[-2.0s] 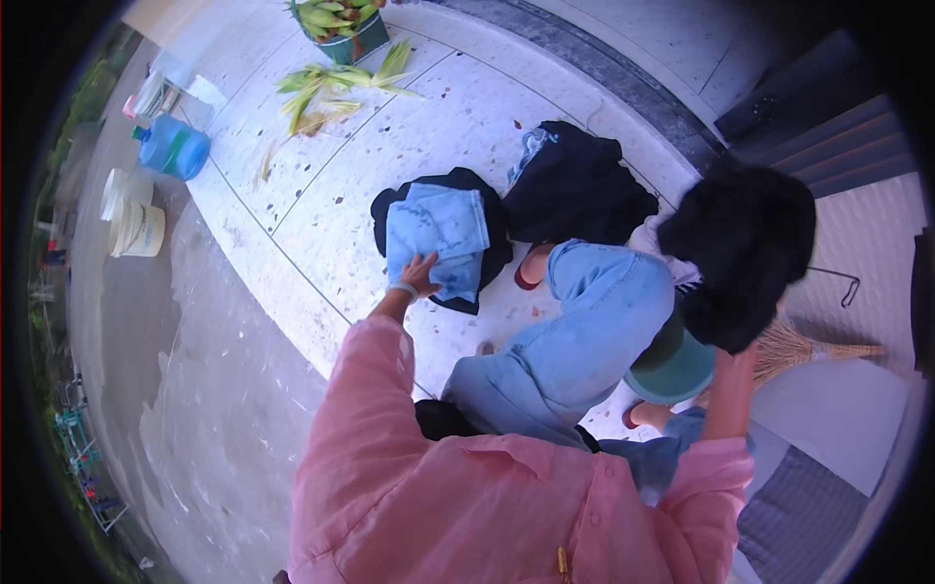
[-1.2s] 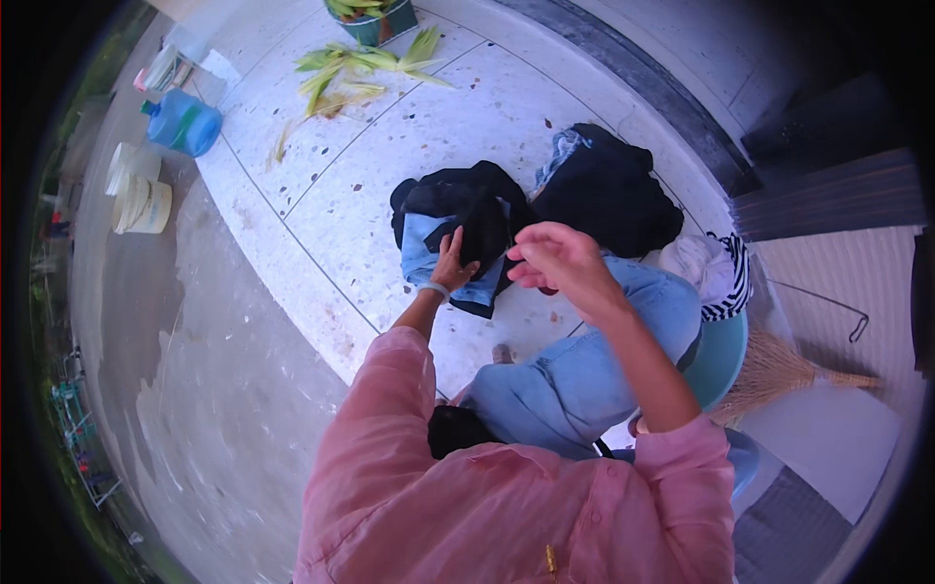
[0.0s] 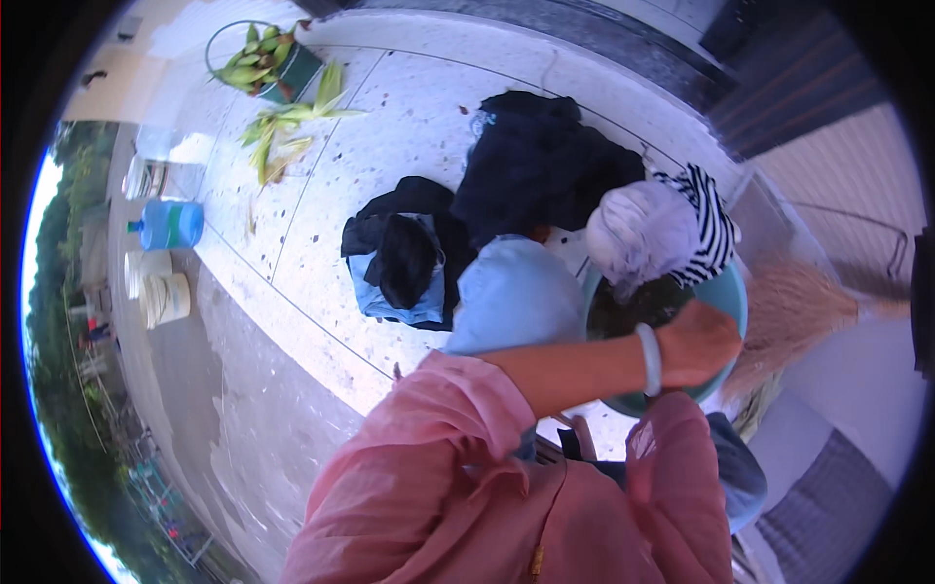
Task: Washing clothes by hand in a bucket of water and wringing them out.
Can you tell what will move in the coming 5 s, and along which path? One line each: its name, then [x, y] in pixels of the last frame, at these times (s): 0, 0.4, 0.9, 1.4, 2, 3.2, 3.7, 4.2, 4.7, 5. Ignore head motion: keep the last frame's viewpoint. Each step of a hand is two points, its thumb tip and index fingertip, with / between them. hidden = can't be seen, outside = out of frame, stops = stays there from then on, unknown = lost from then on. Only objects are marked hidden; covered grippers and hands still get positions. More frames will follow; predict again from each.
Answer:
small bundled black garment: [405, 260] [405, 260] [405, 260] [405, 260] [405, 260] [405, 260] [405, 260] [405, 260] [419, 263] [422, 269]
olive-brown garment: [643, 310] [656, 307] [658, 306] [663, 318] [656, 352] [626, 325] [647, 313] [664, 333] [648, 330] [648, 330]
left hand: [711, 357]/[709, 356] [716, 351]/[717, 346] [721, 339]/[723, 333] [725, 359]/[728, 354] [682, 308]/[670, 313] [672, 378]/[673, 355] [711, 357]/[714, 337] [428, 219]/[405, 188] [412, 268]/[400, 214] [413, 264]/[406, 236]
right hand: [568, 272]/[579, 239] [567, 277]/[578, 246] [602, 311]/[615, 285] [615, 321]/[623, 303] [680, 354]/[685, 340] [622, 318]/[627, 299] [651, 328]/[657, 309] [654, 348]/[657, 339] [650, 337]/[661, 343] [480, 170]/[481, 168]

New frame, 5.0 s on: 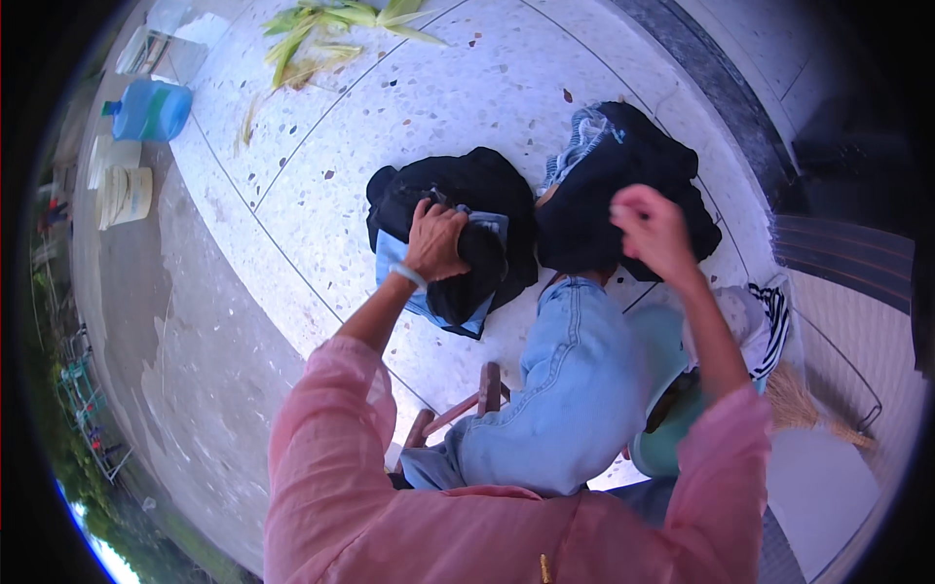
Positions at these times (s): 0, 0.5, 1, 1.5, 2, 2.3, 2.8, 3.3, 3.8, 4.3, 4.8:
small bundled black garment: [467, 266] [431, 300] [402, 331] [405, 339] [374, 365] [387, 362] [400, 362] [400, 369] [408, 364] [398, 371] [397, 372]
folded light blue jeans: [406, 277] [428, 247] [385, 280] [388, 295] [357, 321] [385, 313] [402, 307] [404, 310] [408, 305] [397, 313] [389, 313]
long black garment: [485, 187] [471, 205] [639, 164] hidden [739, 160] [843, 244] [766, 186] [710, 195] stops
black garment with teal trim: [621, 182] [621, 182] [621, 182] [621, 182] [621, 182] [621, 182] [621, 182] [600, 212] [727, 211] [751, 152] [630, 199]
left hand: [464, 262]/[466, 225] [437, 310]/[445, 265] [400, 345]/[378, 295] [397, 352]/[372, 302] [368, 379]/[340, 338] [381, 374]/[354, 330] [395, 374]/[368, 327] [397, 382]/[374, 332] [402, 378]/[374, 331] [393, 386]/[361, 339] [391, 386]/[363, 339]
right hand: [617, 210]/[617, 207] [515, 210]/[517, 203] [844, 62]/[811, 32] unknown

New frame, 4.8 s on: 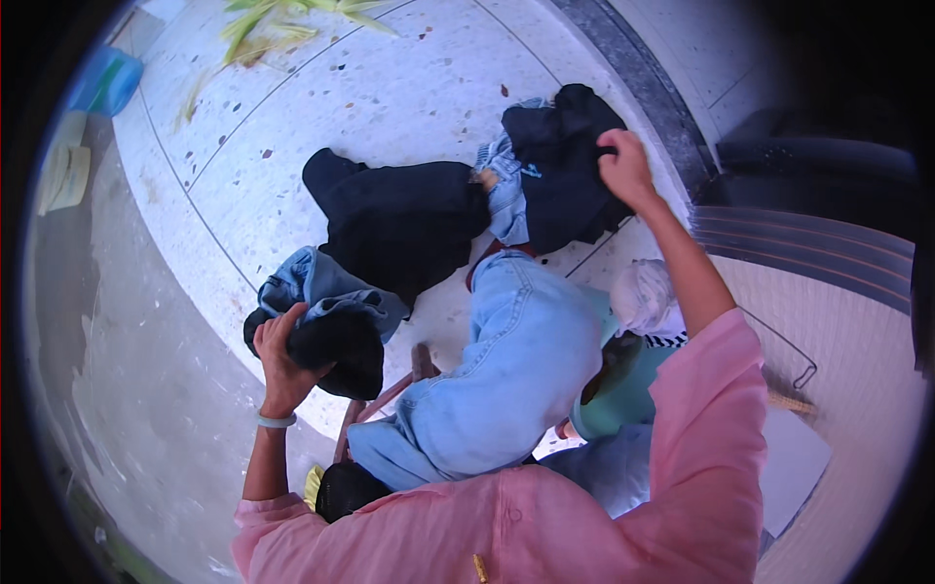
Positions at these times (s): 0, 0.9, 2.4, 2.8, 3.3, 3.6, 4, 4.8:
small bundled black garment: [336, 347] [326, 369] [383, 240] [386, 244] [391, 252] stops
folded light blue jeans: [329, 285] [302, 321] [395, 338] stops
black garment with teal trim: [567, 182] [551, 230] hidden hidden hidden hidden hidden hidden
plain black garment: [397, 219] [404, 224] [589, 173] stops
olive-brown garment: [614, 365] hidden [599, 362] [585, 342] [618, 363] [630, 373] [627, 386] [630, 375]
left hand: [332, 359]/[306, 307] [321, 388]/[291, 333] [373, 230]/[377, 167] [680, 373]/[698, 348] [605, 392]/[620, 374] [639, 368]/[652, 350] stops
right hand: [610, 152]/[604, 142] [474, 94]/[469, 91] [598, 383]/[609, 369] [545, 359]/[570, 331] [573, 343]/[577, 334] [603, 377]/[604, 368] [618, 381]/[633, 366] [603, 374]/[610, 364]

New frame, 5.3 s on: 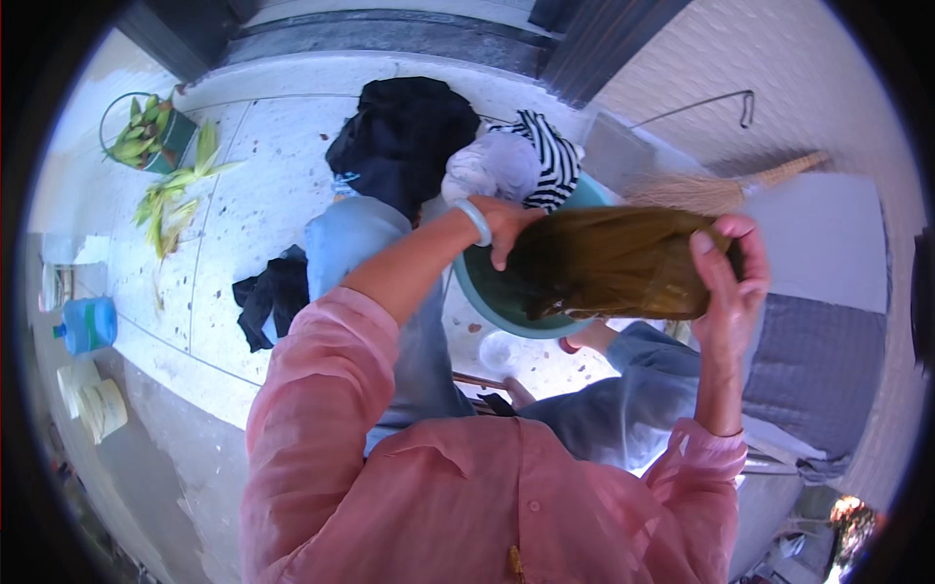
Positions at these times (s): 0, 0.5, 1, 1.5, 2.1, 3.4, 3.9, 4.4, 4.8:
olive-brown garment: [614, 263] [745, 220] [567, 265] [542, 266] [565, 252] [561, 235] [566, 235] [538, 237] [662, 330]
left hand: [493, 263]/[544, 223] [526, 268]/[543, 236] [557, 239]/[542, 233] [528, 260]/[543, 234] [531, 254]/[528, 252] [519, 218]/[525, 220] [522, 186]/[530, 199] [571, 151]/[586, 183] [646, 349]/[650, 312]

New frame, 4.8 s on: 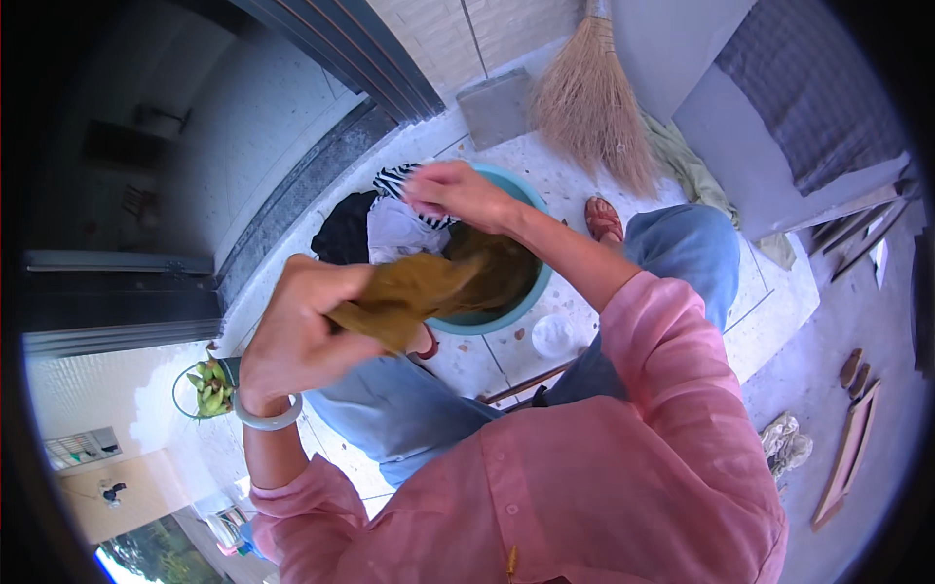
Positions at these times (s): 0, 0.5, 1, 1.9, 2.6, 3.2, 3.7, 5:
olive-brown garment: [416, 289] [355, 242] [445, 242] [452, 233] [445, 244] [463, 211] [457, 226] [447, 237]
left hand: [383, 326]/[388, 291] [242, 184]/[272, 186] [412, 223]/[428, 209] [434, 237]/[430, 222] [405, 264]/[406, 252] [410, 205]/[424, 194] [408, 203]/[430, 211] [405, 207]/[417, 210]
right hand: [417, 203]/[415, 212] [501, 260]/[504, 259] [426, 201]/[433, 193] [452, 183]/[454, 174] [478, 215]/[469, 194] [471, 148]/[471, 139] [404, 242]/[418, 234] [423, 182]/[436, 193]

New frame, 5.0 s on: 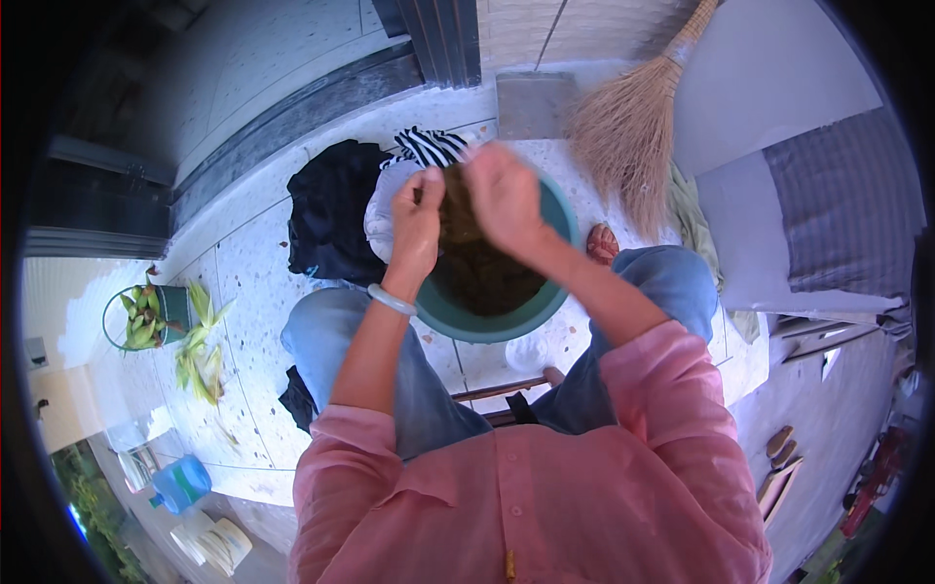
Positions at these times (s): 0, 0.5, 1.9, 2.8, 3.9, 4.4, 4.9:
olive-brown garment: [467, 234] [483, 248] [494, 277] [471, 252] [480, 264] [443, 251] [440, 251]
left hand: [425, 183]/[436, 191] [407, 178]/[411, 204] [441, 215]/[451, 218] [407, 205]/[428, 220] [465, 215]/[472, 223] [442, 228]/[426, 203] [416, 199]/[432, 206]
right hand: [465, 164]/[472, 180] [397, 249]/[413, 251] [440, 206]/[453, 224] [423, 278]/[427, 273] [468, 178]/[482, 192] [467, 268]/[456, 243] [439, 263]/[439, 242]

